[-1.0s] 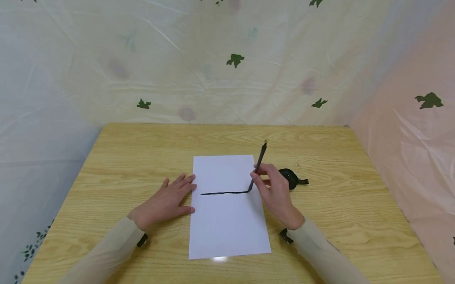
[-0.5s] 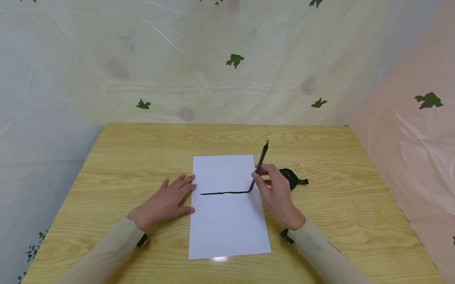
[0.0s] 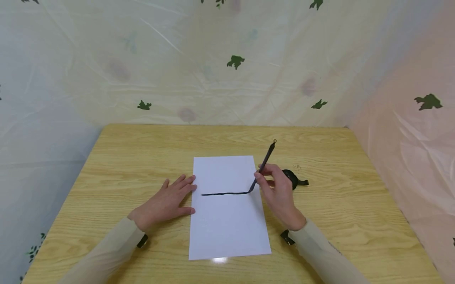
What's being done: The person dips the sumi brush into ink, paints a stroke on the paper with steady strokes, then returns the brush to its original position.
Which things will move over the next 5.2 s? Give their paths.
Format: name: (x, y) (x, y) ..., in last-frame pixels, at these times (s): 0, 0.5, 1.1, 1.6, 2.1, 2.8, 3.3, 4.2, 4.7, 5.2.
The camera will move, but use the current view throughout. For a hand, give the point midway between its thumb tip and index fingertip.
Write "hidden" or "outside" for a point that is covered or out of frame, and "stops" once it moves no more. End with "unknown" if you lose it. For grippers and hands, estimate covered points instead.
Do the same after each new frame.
dark sumi brush: (263, 166) (272, 163) (287, 161) (311, 157) (339, 155) (322, 162) (309, 186) (297, 204) stops
right hand: (258, 172) (266, 168) (280, 164) (301, 161) (322, 158) (314, 162) (305, 179) (302, 200) (304, 203) (304, 204)

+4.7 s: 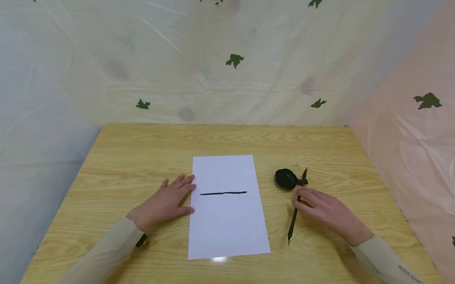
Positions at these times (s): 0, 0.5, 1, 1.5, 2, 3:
right hand: (303, 203) (303, 204) (304, 203) (304, 203) (305, 205) (310, 195)

